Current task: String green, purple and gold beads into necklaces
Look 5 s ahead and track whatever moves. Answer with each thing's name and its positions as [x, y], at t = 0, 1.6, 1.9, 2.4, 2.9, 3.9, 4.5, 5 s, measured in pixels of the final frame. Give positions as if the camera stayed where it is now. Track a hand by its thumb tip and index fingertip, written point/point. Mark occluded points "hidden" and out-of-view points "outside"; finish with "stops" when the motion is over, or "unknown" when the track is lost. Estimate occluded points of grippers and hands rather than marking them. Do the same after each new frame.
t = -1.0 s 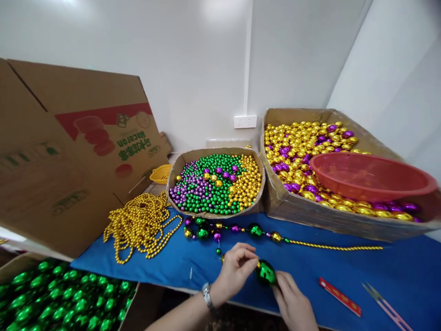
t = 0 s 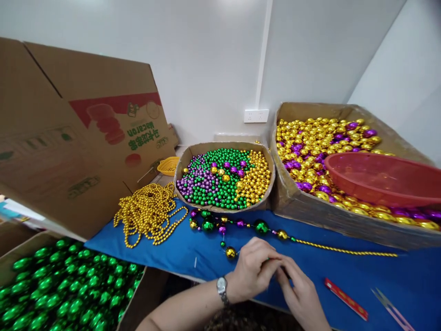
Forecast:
long beading needle: hidden hidden [320, 217] [333, 226] [291, 223] [260, 236] [267, 228] [266, 225]
multicolored bead necklace: [207, 225] [191, 227] stops
small green bead: hidden hidden hidden hidden hidden [244, 214] [278, 245] [278, 241]
left hand: [280, 259]/[287, 258] [258, 235]/[260, 238] [282, 255]/[285, 245] [272, 245]/[271, 249] [234, 203]/[236, 203] [243, 211]/[246, 208] [243, 175]/[246, 170] [244, 175]/[247, 172]

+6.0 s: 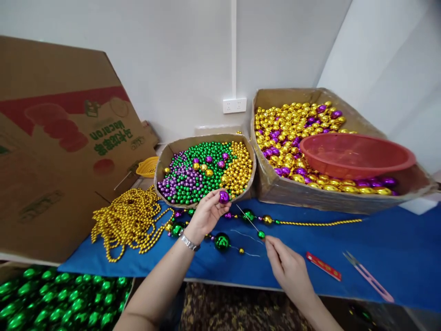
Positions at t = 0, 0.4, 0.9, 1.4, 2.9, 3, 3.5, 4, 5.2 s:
long beading needle: [249, 221] [247, 219] [233, 220] [227, 193] [246, 237] [245, 238] [243, 223] [240, 222] [243, 220]
small green bead: [261, 234] [259, 235] [242, 226] hidden hidden hidden hidden hidden hidden
purple oval bead: [223, 197] [225, 207] [229, 222] [230, 214] [227, 222] [227, 223] [252, 234] stops
small green bead: hidden hidden hidden hidden hidden hidden hidden [223, 202] [245, 221]
left hand: [220, 193]/[224, 190] [224, 204]/[227, 200] [241, 218]/[239, 218] [234, 201]/[236, 208] [235, 227]/[228, 209] [238, 230]/[227, 208] [222, 198]/[221, 194] [221, 198]/[225, 198] [225, 189]/[225, 183]
right hand: [267, 244]/[261, 238] [268, 246]/[261, 238] [252, 233]/[246, 227] [239, 209]/[233, 200] [266, 252]/[257, 243] [263, 252]/[254, 245] [265, 247]/[258, 240] stops

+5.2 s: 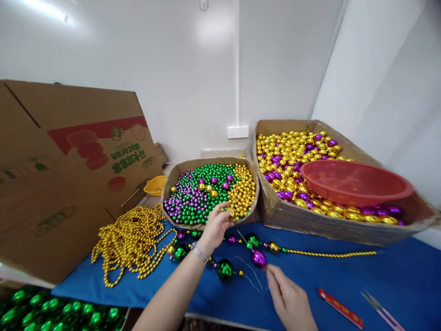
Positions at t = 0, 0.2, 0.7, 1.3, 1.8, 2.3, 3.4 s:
long beading needle: [248, 245] [245, 248] [245, 248] [246, 254] [254, 248] [247, 251] [253, 265]
purple oval bead: [258, 258] [255, 261] [256, 262] [254, 265] [263, 265] [258, 266] [262, 281]
small green bead: [249, 246] [246, 249] [246, 249] [247, 253] [256, 251] [249, 253] [257, 272]
gold oval bead: [230, 214] [230, 226] [232, 231] [238, 241] [248, 240] [241, 243] [251, 263]
small purple bead: hidden hidden hidden hidden hidden [219, 214] [246, 256]
left hand: [230, 211]/[230, 205] [227, 223]/[227, 221] [232, 231]/[230, 226] [244, 246]/[238, 235] [201, 202]/[204, 201] [216, 211]/[219, 209] [249, 248]/[247, 248]
right hand: [271, 276]/[264, 267] [269, 278]/[262, 270] [268, 278]/[261, 270] [262, 273]/[261, 269] [270, 268]/[270, 259] [267, 270]/[267, 261] [268, 280]/[266, 272]

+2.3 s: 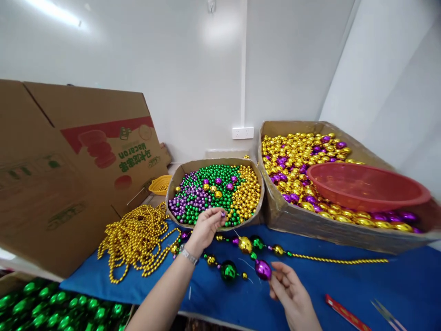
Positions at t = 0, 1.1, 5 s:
long beading needle: [252, 253] [258, 268] [231, 274]
purple oval bead: [263, 269] [267, 284] [225, 277]
small green bead: [254, 256] [262, 275] [234, 279]
gold oval bead: [245, 245] [256, 266] [243, 280]
small purple bead: [224, 214] [251, 258] [255, 279]
left hand: [221, 211]/[224, 210] [254, 250]/[252, 250] [172, 241]/[179, 228]
right hand: [273, 273]/[272, 264] [273, 283]/[271, 276] [259, 312]/[248, 298]

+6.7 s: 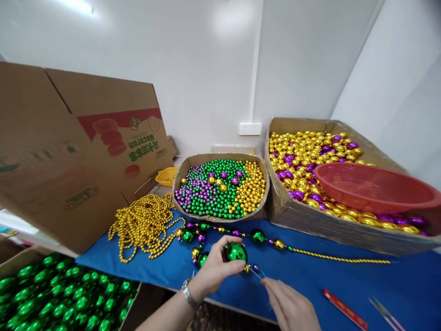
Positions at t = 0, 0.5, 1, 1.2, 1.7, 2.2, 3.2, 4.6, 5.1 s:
long beading needle: [254, 271] [257, 269] [257, 247] [259, 245] [256, 247] [255, 245] [257, 252] [264, 255] [272, 253]
large green bead: [236, 255] [243, 254] [268, 261] [269, 259] [265, 260] [267, 260] [267, 264] [270, 267] [273, 275]
small gold bead: hidden hidden hidden hidden [241, 224] [244, 227] [256, 248] [263, 252] hidden
left hand: [245, 263]/[241, 241] [255, 265]/[249, 241] [236, 207]/[237, 205] [238, 205]/[238, 205] [240, 221]/[242, 222] [241, 225]/[243, 222] [254, 241]/[255, 242] [262, 244]/[263, 246] [267, 235]/[270, 236]
right hand: [272, 290]/[260, 281] [274, 289]/[262, 280] [282, 283]/[273, 277] [283, 282]/[274, 277] [281, 281]/[271, 275] [282, 281]/[273, 275] [280, 279]/[272, 272] [282, 282]/[277, 272] [277, 268]/[270, 264]

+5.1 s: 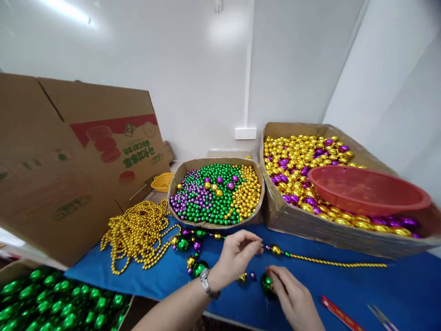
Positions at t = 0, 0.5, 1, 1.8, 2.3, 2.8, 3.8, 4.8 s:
long beading needle: [267, 260] [262, 244] [260, 245] [255, 247] [255, 250] [258, 258] [256, 247] [291, 265]
purple oval bead: hidden [231, 186] [236, 194] [234, 223] [234, 227] [244, 241] [268, 261] [297, 273]
small green bead: hidden hidden hidden hidden hidden hidden [239, 224] [289, 259]
left hand: [260, 242]/[264, 243] [230, 191]/[232, 191] [237, 195]/[237, 191] [233, 221]/[235, 217] [233, 224]/[235, 220] [250, 245]/[247, 235] [238, 222]/[242, 220] [293, 257]/[292, 254]

